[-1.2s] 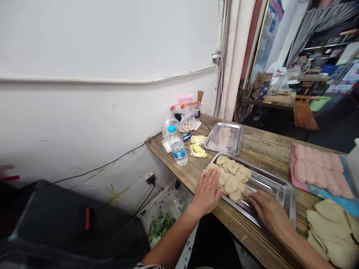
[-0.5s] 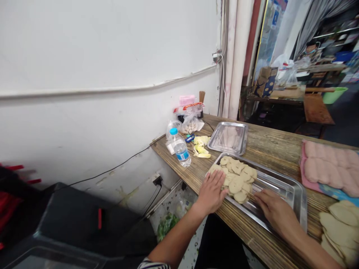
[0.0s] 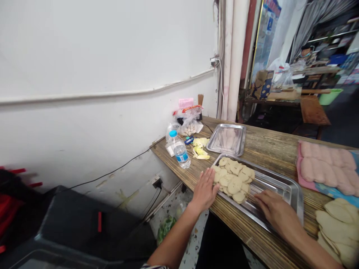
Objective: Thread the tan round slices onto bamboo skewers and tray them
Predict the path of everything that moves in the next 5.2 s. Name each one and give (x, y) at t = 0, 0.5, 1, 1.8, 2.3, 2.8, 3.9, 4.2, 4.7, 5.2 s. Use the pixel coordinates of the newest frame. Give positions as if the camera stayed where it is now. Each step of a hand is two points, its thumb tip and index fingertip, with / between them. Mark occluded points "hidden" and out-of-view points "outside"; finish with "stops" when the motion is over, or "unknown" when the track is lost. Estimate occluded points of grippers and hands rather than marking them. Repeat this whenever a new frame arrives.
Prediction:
tan round slice: hidden hidden hidden (337, 213) (337, 213) (342, 218) outside (346, 230) (345, 227) (354, 231)
left hand: (218, 186)/(216, 171) (219, 186)/(217, 171) (211, 180)/(211, 168) (215, 182)/(210, 166) (353, 264)/(352, 256) (330, 220)/(327, 218) outside/(353, 224) (350, 226)/(330, 214) (343, 221)/(329, 211) outside/(336, 214)

